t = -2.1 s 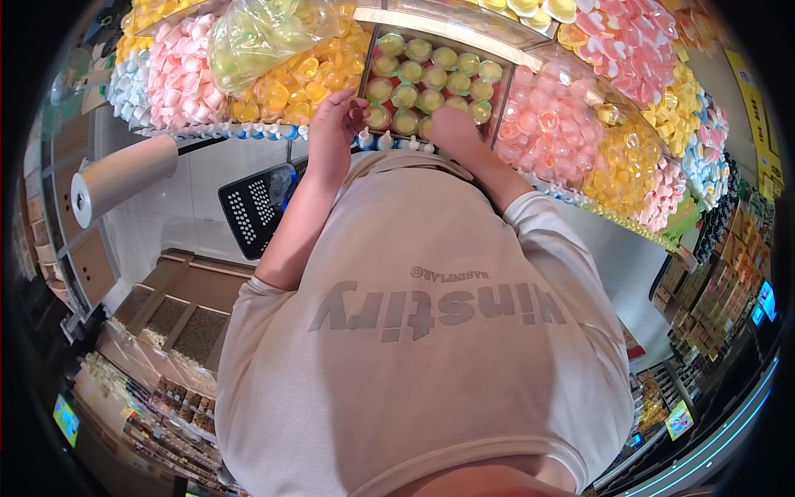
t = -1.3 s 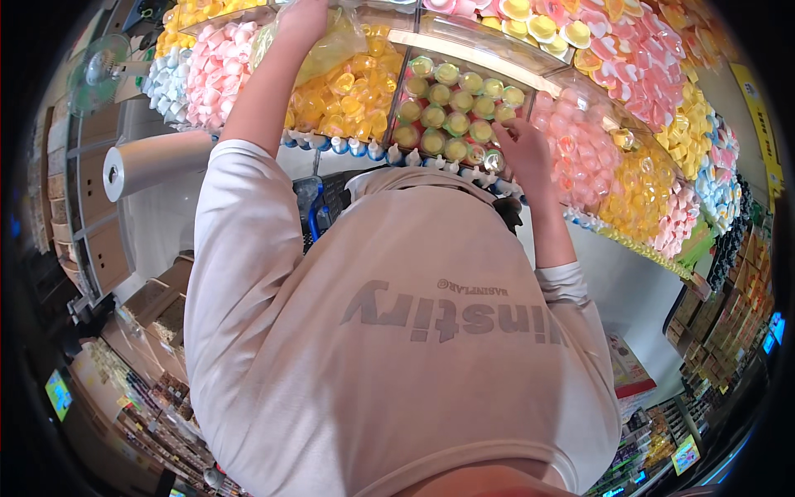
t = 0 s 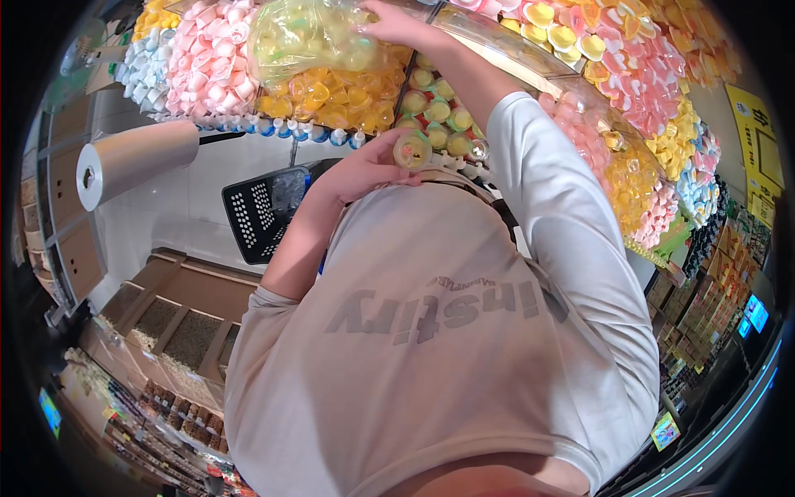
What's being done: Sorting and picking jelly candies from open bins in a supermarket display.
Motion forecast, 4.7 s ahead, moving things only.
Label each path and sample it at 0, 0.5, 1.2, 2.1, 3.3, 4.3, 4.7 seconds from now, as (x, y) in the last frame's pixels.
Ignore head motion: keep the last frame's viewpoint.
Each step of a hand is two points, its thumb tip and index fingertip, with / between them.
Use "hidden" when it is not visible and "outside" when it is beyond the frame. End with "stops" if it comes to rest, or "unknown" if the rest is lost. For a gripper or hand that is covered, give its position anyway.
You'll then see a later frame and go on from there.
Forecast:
green jelly cup: (412, 152) (426, 156) (453, 127) hidden hidden hidden hidden
green jelly cup: hidden hidden hidden hidden (430, 117) (443, 87) (441, 86)
left hand: (407, 176)/(421, 140) (417, 161)/(430, 143) (453, 141)/(460, 113) (470, 154)/(476, 146) (377, 125)/(374, 114) (405, 124)/(402, 107) (403, 119)/(401, 103)
right hand: (358, 20)/(358, 8) (388, 33)/(391, 17) (503, 155)/(506, 149) (498, 157)/(497, 156) (437, 124)/(439, 122) (442, 72)/(445, 77) (444, 76)/(450, 84)

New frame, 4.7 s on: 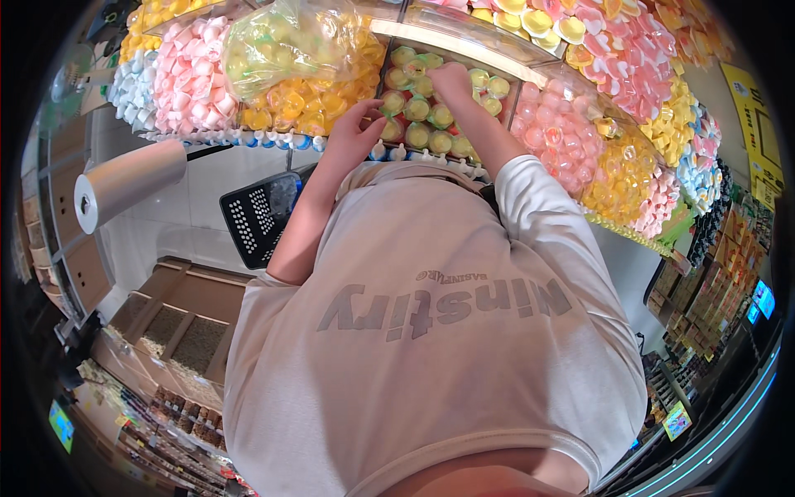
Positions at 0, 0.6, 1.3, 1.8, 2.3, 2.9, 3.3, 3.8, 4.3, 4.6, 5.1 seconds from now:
green jelly cup: hidden hidden hidden hidden (446, 116) (451, 77) (449, 75) hidden hidden hidden hidden
green jelly cup: hidden hidden hidden hidden hidden hidden hidden hidden hidden (324, 60) (472, 98)
left hand: (382, 122)/(380, 105) (299, 27)/(302, 27) (294, 22)/(295, 20) (302, 20)/(299, 15) (446, 128)/(453, 106) (419, 118)/(432, 103) (411, 125)/(418, 117) (319, 39)/(315, 31) (301, 49)/(300, 50) (300, 60)/(300, 59) (337, 52)/(325, 55)
right hand: (428, 74)/(434, 81) (487, 96)/(483, 99) (508, 119)/(503, 121) (509, 124)/(504, 124) (457, 109)/(442, 117) (449, 78)/(453, 84) (442, 71)/(451, 67) (460, 79)/(470, 75) (346, 56)/(340, 41) (325, 62)/(326, 56) (481, 94)/(480, 98)

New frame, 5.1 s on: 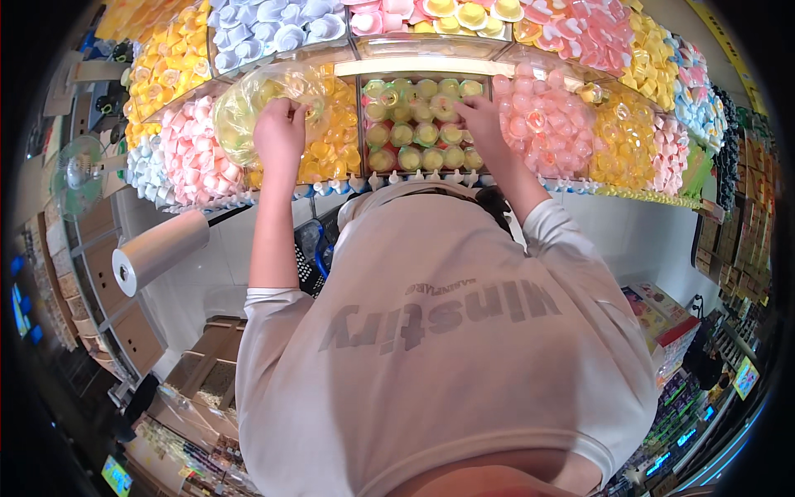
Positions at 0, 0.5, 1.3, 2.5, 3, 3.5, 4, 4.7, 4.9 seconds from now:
green jelly cup: (445, 108) (467, 94) stops
left hand: (306, 106)/(296, 112) (426, 89)/(421, 96) (421, 99)/(413, 103) (356, 100)/(349, 77) (262, 106)/(260, 102) (262, 99)/(263, 100) (239, 131)/(240, 123) (425, 154)/(419, 109) (431, 159)/(427, 115)
right hand: (453, 102)/(454, 106) (472, 95)/(471, 98) (467, 102)/(463, 111) (478, 118)/(487, 93) (485, 124)/(493, 106) (488, 130)/(496, 115) (492, 127)/(497, 113) (428, 138)/(424, 127) (423, 142)/(415, 132)

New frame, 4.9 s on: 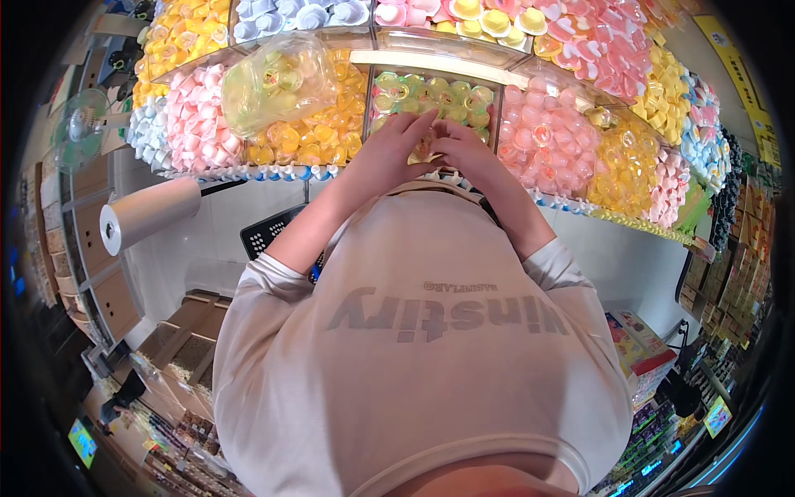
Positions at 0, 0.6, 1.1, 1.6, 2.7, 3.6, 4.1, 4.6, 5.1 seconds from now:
green jelly cup: (429, 134) (505, 124) (476, 128) (423, 119) (413, 112) (411, 108) (411, 108) hidden hidden
green jelly cup: hidden hidden hidden hidden hidden hidden hidden (391, 144) (429, 144)
left hand: (433, 157)/(437, 113) (261, 78)/(261, 75) (259, 67)/(256, 68) (383, 110)/(378, 113) (383, 118)/(382, 116) (325, 97)/(305, 78) (316, 97)/(298, 83) (357, 138)/(379, 132) (413, 133)/(421, 131)
right hand: (428, 139)/(421, 128) (515, 124)/(507, 113) (479, 123)/(473, 119) (423, 116)/(420, 108) (416, 116)/(428, 116) (448, 115)/(455, 121) (437, 119)/(446, 124) (390, 161)/(391, 123) (426, 158)/(434, 133)

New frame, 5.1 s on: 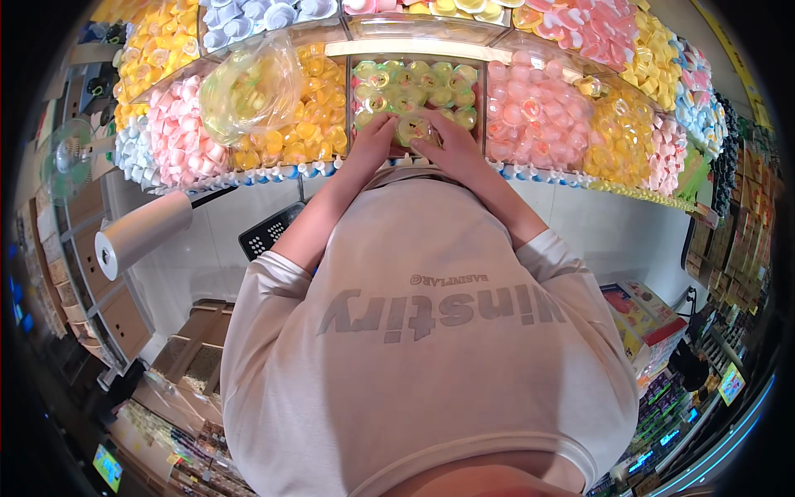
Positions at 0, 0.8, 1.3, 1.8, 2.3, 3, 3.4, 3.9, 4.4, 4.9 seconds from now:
green jelly cup: (414, 129) (444, 99) (456, 103) (456, 105) (456, 105) (456, 105) (456, 105) hidden hidden hidden
green jelly cup: hidden hidden hidden hidden hidden hidden hidden (323, 97) (372, 137) (382, 128)
left hand: (397, 120)/(406, 117) (426, 129)/(426, 107) (427, 137)/(433, 117) (304, 85)/(303, 69) (270, 88)/(274, 78) (263, 94)/(263, 90) (258, 91)/(256, 88) (325, 95)/(329, 84) (357, 128)/(352, 124) (253, 91)/(255, 92)
right hand: (412, 144)/(418, 117) (443, 108)/(452, 96) (456, 114)/(455, 98) (470, 115)/(468, 109) (484, 112)/(484, 107) (495, 117)/(496, 112) (495, 112)/(495, 106) (438, 109)/(439, 96) (380, 152)/(383, 145) (387, 134)/(398, 140)

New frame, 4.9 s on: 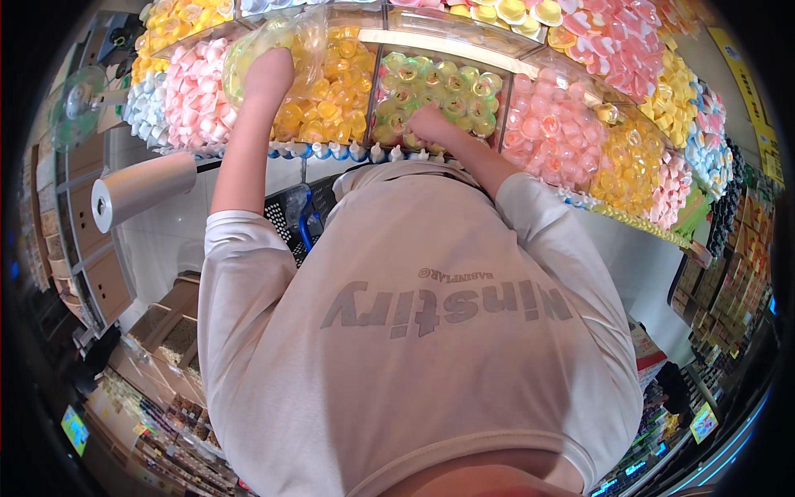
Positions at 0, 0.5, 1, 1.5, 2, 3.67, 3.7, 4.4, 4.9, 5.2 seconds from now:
left hand: (279, 63)/(281, 65) (287, 64)/(283, 62) (306, 62)/(303, 59) (405, 124)/(410, 132) (407, 139)/(409, 138) (400, 138)/(399, 136) (400, 138)/(400, 136) (399, 135)/(405, 128) (398, 126)/(403, 106) (391, 118)/(401, 105)
right hand: (404, 128)/(413, 135) (403, 128)/(414, 136) (435, 111)/(440, 114) (416, 144)/(419, 122) (434, 134)/(429, 129) (446, 119)/(439, 111) (444, 112)/(440, 105) (427, 93)/(432, 92) (437, 113)/(442, 103) (437, 108)/(444, 100)

